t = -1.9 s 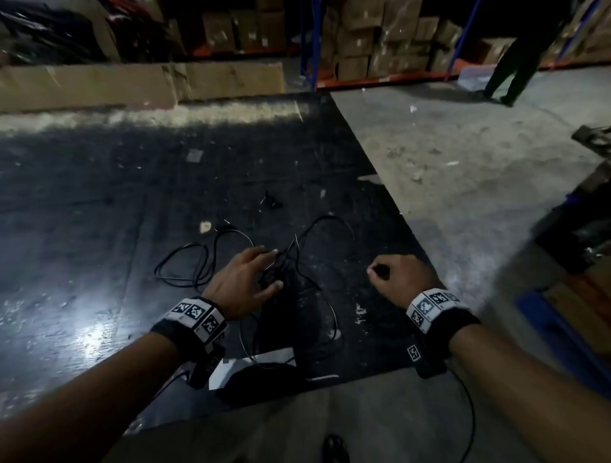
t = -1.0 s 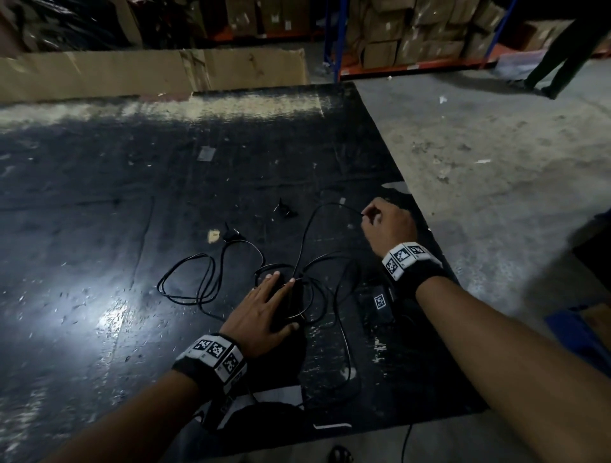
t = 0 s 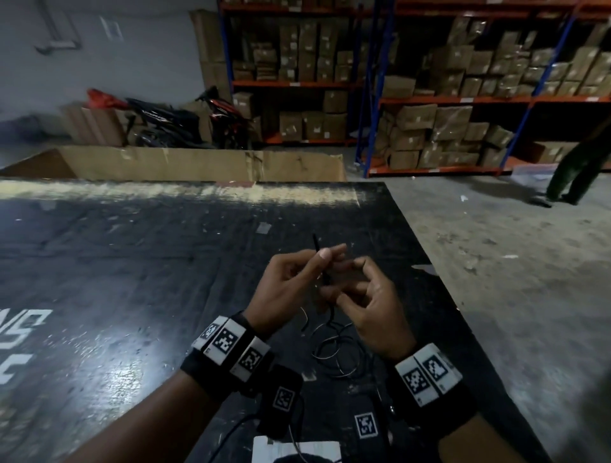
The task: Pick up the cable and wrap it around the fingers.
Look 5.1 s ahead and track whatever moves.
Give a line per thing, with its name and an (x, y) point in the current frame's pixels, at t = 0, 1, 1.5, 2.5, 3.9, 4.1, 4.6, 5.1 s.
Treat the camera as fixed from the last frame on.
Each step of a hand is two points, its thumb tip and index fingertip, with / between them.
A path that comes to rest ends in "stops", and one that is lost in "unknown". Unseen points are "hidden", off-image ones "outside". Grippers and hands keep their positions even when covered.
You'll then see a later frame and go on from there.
black cable: (329, 325) (295, 286) (295, 292) (287, 298) (280, 287) (290, 320) (271, 299) (280, 250)
left hand: (324, 251)/(341, 248) (253, 207)/(288, 192) (301, 267)/(325, 262) (295, 273)/(326, 272) (279, 253)/(312, 246) (299, 299)/(321, 306) (282, 270)/(302, 277) (266, 219)/(296, 209)
right hand: (329, 291)/(335, 277) (329, 299)/(333, 317) (305, 222)/(315, 240) (318, 266)/(324, 280) (304, 328)/(308, 351) (315, 291)/(323, 295) (309, 267)/(298, 273) (305, 314)/(298, 343)

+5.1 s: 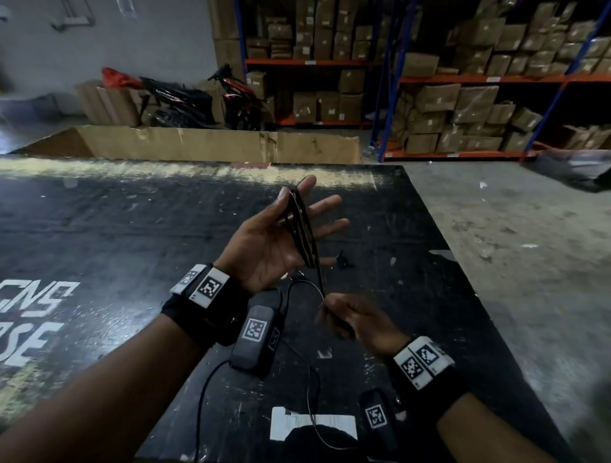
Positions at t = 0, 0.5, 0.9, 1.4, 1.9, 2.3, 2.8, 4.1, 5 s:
black cable: (303, 229) (323, 290) (294, 237) (312, 256) (291, 258) (284, 212) (303, 295) (310, 299) (297, 257)
left hand: (291, 197)/(321, 186) (330, 272)/(350, 291) (289, 205)/(311, 197) (314, 223)/(351, 220) (292, 229)/(312, 223) (272, 182)/(303, 168) (312, 278)/(336, 288) (316, 279)/(338, 291) (291, 228)/(326, 219)
right hand: (326, 294)/(319, 322) (338, 232)/(355, 248) (330, 250)/(315, 266) (333, 260)/(338, 272) (318, 234)/(306, 251) (321, 290)/(313, 314) (319, 258)/(338, 254) (322, 236)/(343, 251) (318, 300)/(324, 320)

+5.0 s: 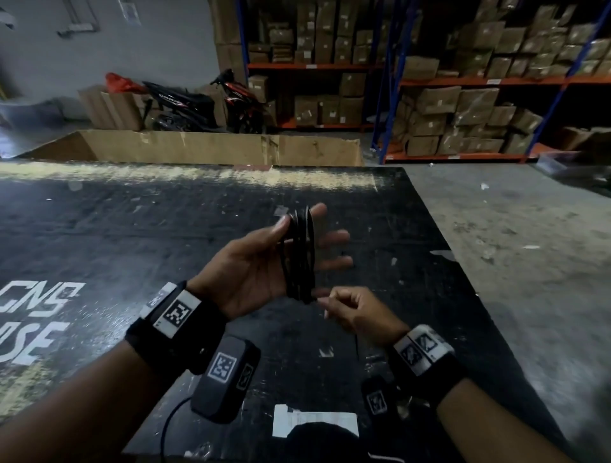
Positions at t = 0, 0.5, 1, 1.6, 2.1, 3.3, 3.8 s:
black cable: (299, 256) (314, 309) (275, 234) (310, 314) (294, 284) (294, 260) (302, 265)
left hand: (292, 226)/(326, 218) (315, 290)/(337, 296) (258, 207)/(284, 194) (312, 292)/(341, 292) (293, 265)/(315, 266) (286, 240)/(295, 224) (291, 252)/(303, 247)
right hand: (319, 299)/(325, 317) (318, 261)/(337, 260) (316, 301)/(299, 311) (327, 280)/(342, 284) (318, 243)/(312, 252) (303, 284)/(311, 275) (316, 275)/(322, 276)

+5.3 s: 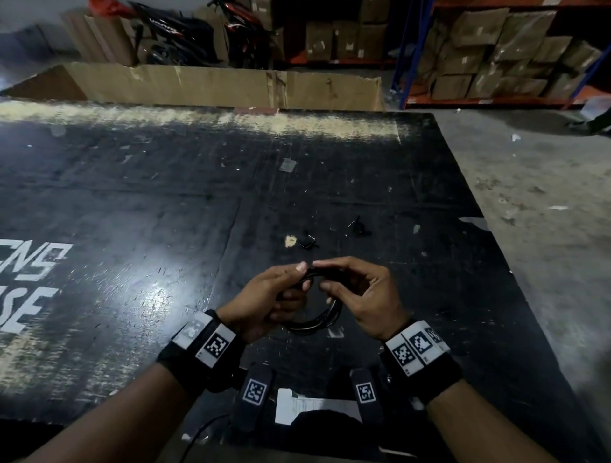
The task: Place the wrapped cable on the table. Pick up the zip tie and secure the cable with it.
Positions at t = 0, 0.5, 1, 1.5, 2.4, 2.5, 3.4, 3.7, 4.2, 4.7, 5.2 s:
black cable: (313, 301) (270, 283) (257, 279) (258, 277) (296, 278) (299, 276) (303, 298) (305, 306) (303, 319) (304, 275) (318, 281)
small black cable tie: (307, 242) (307, 238) (307, 229) (273, 291) (285, 246) (288, 241) (312, 266) (310, 273) (307, 282) (271, 243) (282, 287)
left hand: (304, 263)/(306, 287) (261, 257)/(262, 282) (240, 259)/(251, 268) (242, 254)/(243, 259) (281, 254)/(278, 254) (285, 254)/(278, 249) (296, 268)/(315, 268) (303, 274)/(308, 289) (314, 296)/(320, 293) (281, 254)/(301, 252) (282, 274)/(288, 254)
right hand: (324, 285)/(319, 266) (303, 241)/(311, 241) (300, 234)/(304, 235) (307, 305)/(291, 297) (307, 290)/(303, 280) (312, 286)/(307, 276) (318, 283)/(319, 276) (317, 279)/(319, 274) (312, 282)/(325, 256) (319, 292)/(321, 289) (337, 272)/(345, 273)

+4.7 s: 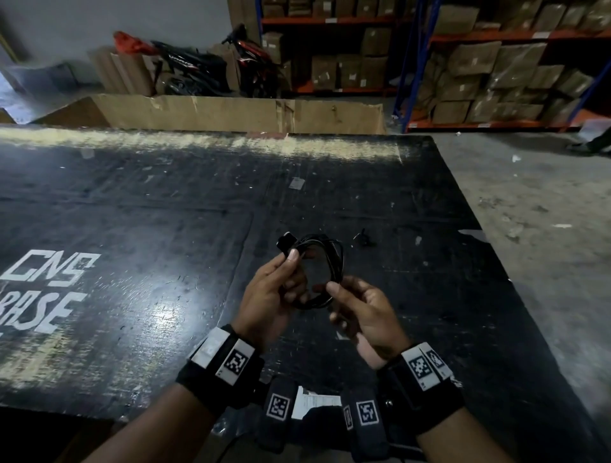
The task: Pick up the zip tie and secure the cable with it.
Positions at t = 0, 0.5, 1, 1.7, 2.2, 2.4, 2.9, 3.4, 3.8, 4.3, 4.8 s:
black cable: (315, 271) (327, 278) (334, 303) (319, 279) (305, 277) (306, 271) (326, 249) (337, 259) (343, 258) (337, 271) (338, 295)
small black cable tie: (286, 242) (296, 281) (309, 329) (309, 308) (299, 305) (301, 298) hidden hidden hidden hidden hidden
small black cable tie: (362, 239) (362, 239) (362, 239) (362, 239) (359, 238) (357, 234) (335, 267) (325, 244) (330, 239) (332, 242) (342, 264)
left hand: (295, 252)/(313, 252) (296, 270)/(300, 255) (330, 265)/(328, 297) (303, 257)/(304, 277) (289, 259)/(293, 276) (289, 253)/(295, 272) (313, 241)/(312, 264) (327, 256)/(327, 269) (331, 254)/(334, 264) (328, 252)/(334, 260) (333, 267)/(345, 269)
right hand: (328, 286)/(330, 284) (344, 269)/(351, 270) (335, 292)/(344, 269) (368, 249)/(373, 249) (364, 238)/(364, 235) (363, 234)/(363, 229) (342, 268)/(349, 266) (336, 266)/(345, 258) (342, 263)/(346, 254) (347, 275)/(344, 263) (349, 271)/(348, 266)

